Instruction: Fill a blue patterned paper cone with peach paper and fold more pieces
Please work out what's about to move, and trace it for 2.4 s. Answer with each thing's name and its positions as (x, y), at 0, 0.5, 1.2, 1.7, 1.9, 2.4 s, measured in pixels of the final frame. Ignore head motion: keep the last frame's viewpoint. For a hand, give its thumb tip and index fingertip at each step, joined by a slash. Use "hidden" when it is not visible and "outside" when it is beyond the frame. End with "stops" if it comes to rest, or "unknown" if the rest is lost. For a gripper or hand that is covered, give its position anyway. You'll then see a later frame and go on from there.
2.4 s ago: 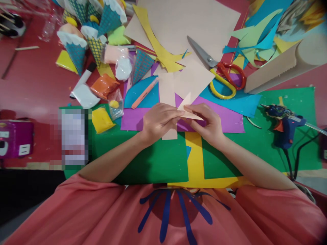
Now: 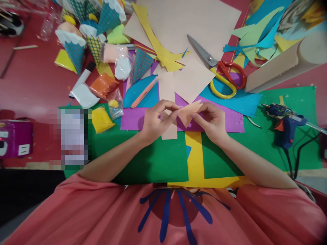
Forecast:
left hand: (179, 111)/(178, 110) (181, 112)/(185, 109) (184, 110)/(186, 106) (184, 113)/(187, 108) (186, 112)/(186, 109) (186, 112)/(185, 110)
right hand: (190, 113)/(196, 116) (191, 110)/(194, 107) (197, 106)/(193, 114) (197, 108)/(196, 112) (197, 108)/(195, 112) (197, 108)/(191, 111)

